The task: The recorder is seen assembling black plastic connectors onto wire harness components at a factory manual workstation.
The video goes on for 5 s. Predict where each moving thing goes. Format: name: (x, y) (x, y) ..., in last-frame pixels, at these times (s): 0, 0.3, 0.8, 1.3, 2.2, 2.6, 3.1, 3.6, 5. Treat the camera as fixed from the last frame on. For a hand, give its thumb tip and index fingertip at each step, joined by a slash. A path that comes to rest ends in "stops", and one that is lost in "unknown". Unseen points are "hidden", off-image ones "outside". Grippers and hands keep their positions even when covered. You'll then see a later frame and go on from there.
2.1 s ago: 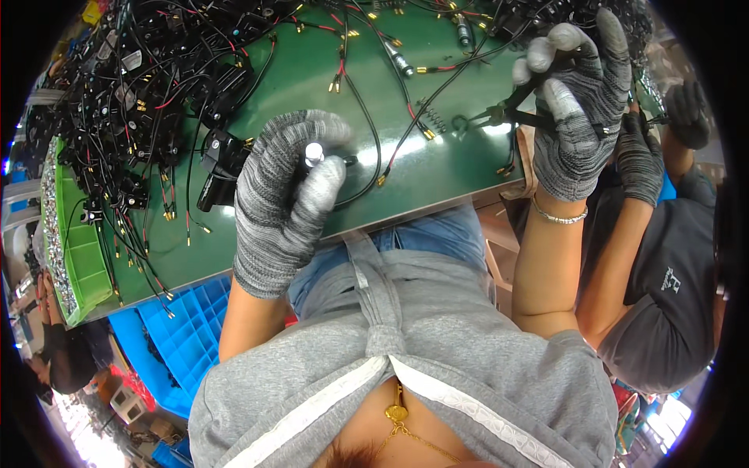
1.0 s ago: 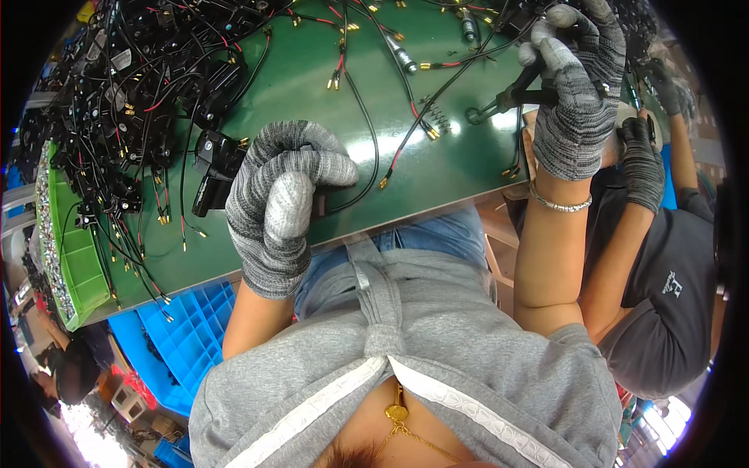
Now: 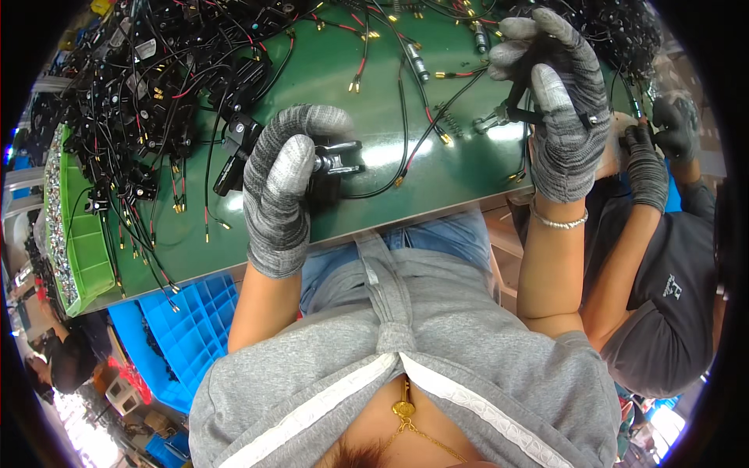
black-handled circlip pliers: (515, 111) (514, 111) (513, 108) (500, 69) (232, 164) (257, 149) (198, 92) (221, 90) (642, 207)
black brake lever housing with cable: (328, 167) (335, 167) (343, 168) (343, 165) (346, 165) (347, 174) hidden hidden (341, 174)
small black circlip: (480, 125) (476, 128) (476, 127) (414, 95) hidden hidden hidden hidden hidden
left hand: (306, 143)/(334, 120) (312, 140)/(339, 116) (327, 141)/(348, 130) (332, 147)/(346, 127) (306, 136)/(342, 111) (313, 156)/(335, 124) (281, 163)/(265, 133) (279, 158)/(267, 129) (325, 160)/(327, 133)
right hand: (544, 71)/(550, 12) (550, 63)/(546, 8) (619, 81)/(515, 2) unknown

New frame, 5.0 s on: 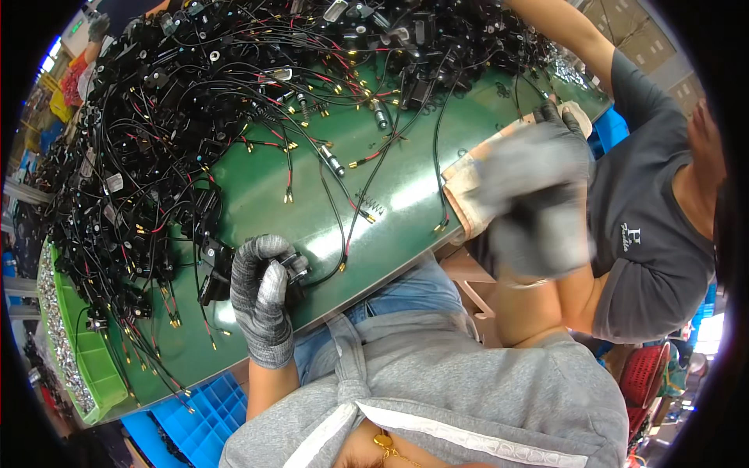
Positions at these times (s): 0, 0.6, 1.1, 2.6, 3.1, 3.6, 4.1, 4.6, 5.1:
black-handled circlip pliers: (532, 208) (448, 246) (392, 317) (393, 294) (443, 229) (460, 191) (417, 198) (385, 203) (361, 207)
black brake lever housing with cable: (293, 275) (296, 278) (291, 272) (304, 269) (306, 229) (225, 264) (214, 291) (208, 297) (207, 290)
black brake lever housing with cable: (215, 269) (215, 269) (215, 269) (215, 269) (215, 269) (226, 195) (230, 215) stops
left hand: (277, 269)/(274, 245) (282, 274)/(277, 249) (281, 276)/(276, 246) (320, 263)/(303, 231) (332, 224)/(296, 187) (243, 278)/(211, 248) (213, 301)/(194, 285) (218, 310)/(203, 300) (224, 300)/(197, 293)
right hand: (529, 203)/(514, 166) (417, 255)/(395, 223) (361, 316)/(314, 281) (372, 309)/(341, 246) (431, 269)/(433, 164) (458, 207)/(452, 142) (360, 138)/(354, 122) (319, 88)/(331, 76) (338, 200)/(329, 175)

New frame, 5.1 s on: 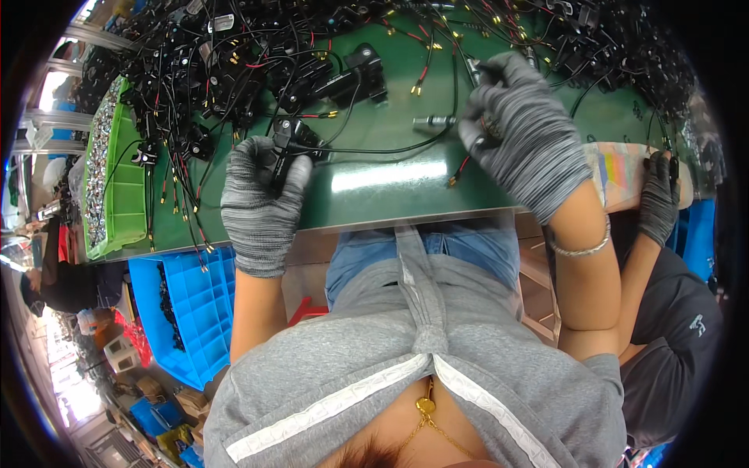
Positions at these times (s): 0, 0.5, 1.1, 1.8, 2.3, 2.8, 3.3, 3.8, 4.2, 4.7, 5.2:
black-handled circlip pliers: (489, 135) (438, 135) (505, 125) (556, 138) (573, 145) (577, 109) (477, 165) (632, 133) (609, 145) (606, 133) (578, 135)
black brake lever housing with cable: (293, 140) (290, 119) (331, 117) stops
black brake lever housing with cable: hidden hidden hidden (183, 186) (251, 172) (395, 157) (395, 164) (384, 161) (399, 157) (390, 167) (397, 161)
silver piston with spring: (435, 122) (424, 123) (453, 98) (499, 96) (511, 95) (494, 22) (413, 110) (384, 131) (391, 127) (372, 130) (379, 154)
left hand: (303, 162)/(276, 144) (297, 139)/(263, 84) (204, 158)/(209, 107) (174, 220)/(164, 201) (231, 158)/(258, 170) (404, 194)/(364, 109) (432, 201)/(394, 112) (417, 199)/(382, 111) (395, 205)/(383, 104) (329, 127)/(369, 133) (342, 133)/(369, 141)
right hand: (469, 116)/(470, 89) (453, 143)/(446, 93) (462, 118)/(470, 93) (504, 125)/(506, 92) (509, 131)/(513, 95) (511, 45)/(483, 13) (406, 146)/(413, 111) unknown

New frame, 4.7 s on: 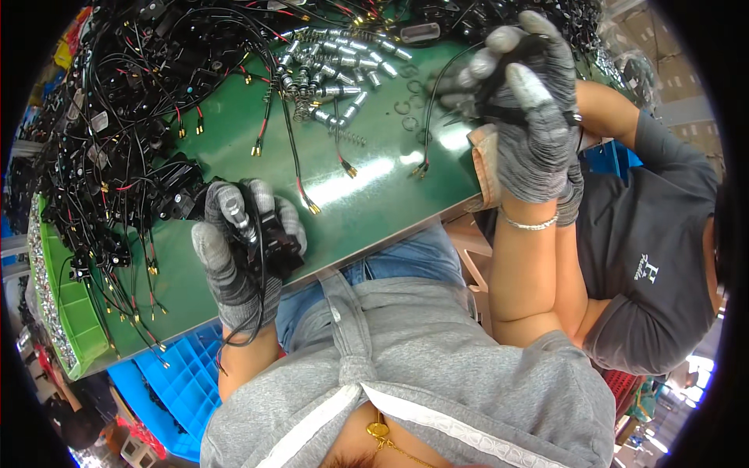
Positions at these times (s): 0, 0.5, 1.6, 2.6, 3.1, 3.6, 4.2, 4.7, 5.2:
black-handled circlip pliers: (497, 111) (462, 127) (468, 121) (471, 130) (493, 147) (550, 146) (329, 223) (258, 249) (227, 275)
black brake lever housing with cable: (267, 243) (271, 236) (282, 242) (288, 244) (279, 237) (282, 239) (292, 253) (297, 249) (300, 252)
silver piston with spring: (238, 214) (251, 236) hidden hidden hidden hidden (287, 243) (294, 234) (292, 246)
small black circlip: hidden hidden (429, 139) (427, 139) (447, 158) (382, 199) (212, 319) hidden hidden
left hand: (194, 235)/(239, 213) (205, 238)/(242, 222) (272, 248)/(257, 210) (276, 251)/(264, 209) (294, 238)/(275, 205) (290, 235)/(279, 205) (244, 215)/(291, 198) (251, 204)/(291, 182) (296, 224)/(281, 175)
right hand: (523, 80)/(520, 16) (503, 100)/(486, 30) (495, 81)/(492, 28) (503, 88)/(516, 47) (594, 127)/(510, 51) (620, 132)/(579, 57) unknown

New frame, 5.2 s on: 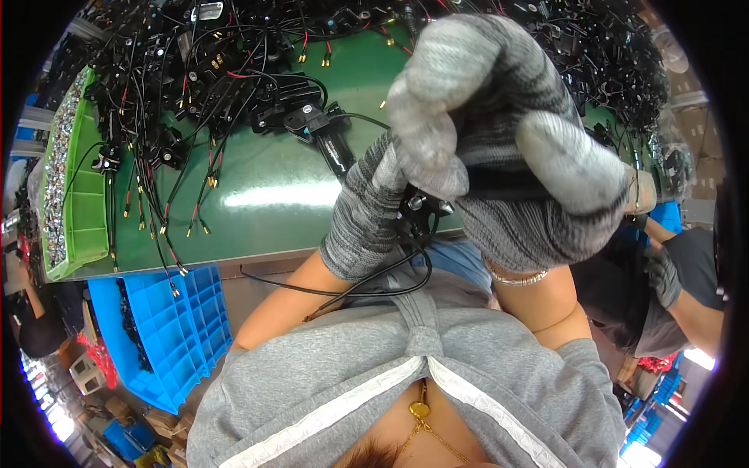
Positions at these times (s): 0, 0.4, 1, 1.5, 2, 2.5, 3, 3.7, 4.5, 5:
black-handled circlip pliers: (480, 185) (488, 207) (437, 205) (490, 254) (639, 191) (617, 170) (606, 176) (593, 167) (604, 193) (603, 194)
black brake lever housing with cable: (421, 211) (426, 210) (413, 195) (461, 230) (621, 164) (600, 146) (589, 152) (578, 149) (587, 158) (587, 157)
black lever housing with label: hidden hidden hidden hidden hidden hidden outside outside (324, 3) (312, 17)
left hand: (428, 184)/(431, 136) (414, 156)/(439, 149) (409, 142)/(409, 114) (378, 133)/(395, 105) (374, 170)/(391, 119) (312, 1)/outside (294, 32)/outside (296, 18)/outside outside (310, 18)/outside
right hand: (581, 140)/(472, 28) (579, 187)/(429, 24) (426, 224)/(424, 151) (454, 246)/(466, 184) (597, 178)/(646, 154) (577, 158)/(621, 139) (568, 163)/(615, 141) (549, 150)/(596, 133) (569, 157)/(601, 147) (567, 157)/(602, 148)

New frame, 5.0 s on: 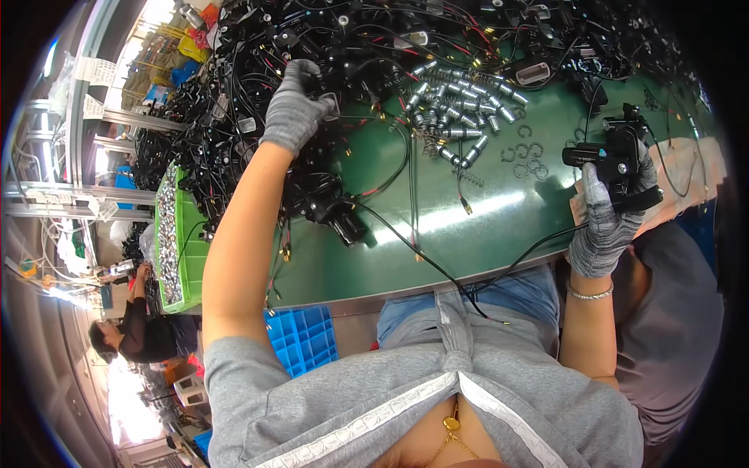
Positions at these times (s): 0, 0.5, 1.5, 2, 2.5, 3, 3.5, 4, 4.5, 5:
black-handled circlip pliers: (638, 199) (639, 198) (625, 209) (626, 210) (619, 201) (621, 197) (613, 204) (623, 211) (624, 212) (614, 214)
black brake lever housing with cable: (609, 157) (607, 160) (595, 167) (598, 168) (595, 164) (593, 161) (591, 169) (595, 171) (595, 169) (591, 175)
black lever housing with wires: hidden hidden outside (522, 24) (534, 62) outside outside (594, 77) (590, 61) (582, 64)
black lever housing with label: (328, 103) (359, 27) hidden hidden hidden hidden hidden hidden hidden hidden
left hand: (326, 104)/(319, 72) (358, 38)/outside outside (482, 40)/(509, 13) (522, 67)/(535, 45) (474, 16)/outside unknown
right hand: (583, 167)/(625, 137) (585, 164)/(628, 139) (563, 173)/(615, 143) (576, 172)/(613, 142) (559, 175)/(615, 145) (561, 172)/(610, 141) (557, 175)/(608, 145) (564, 177)/(618, 148) (564, 178)/(613, 148) (558, 186)/(610, 152)

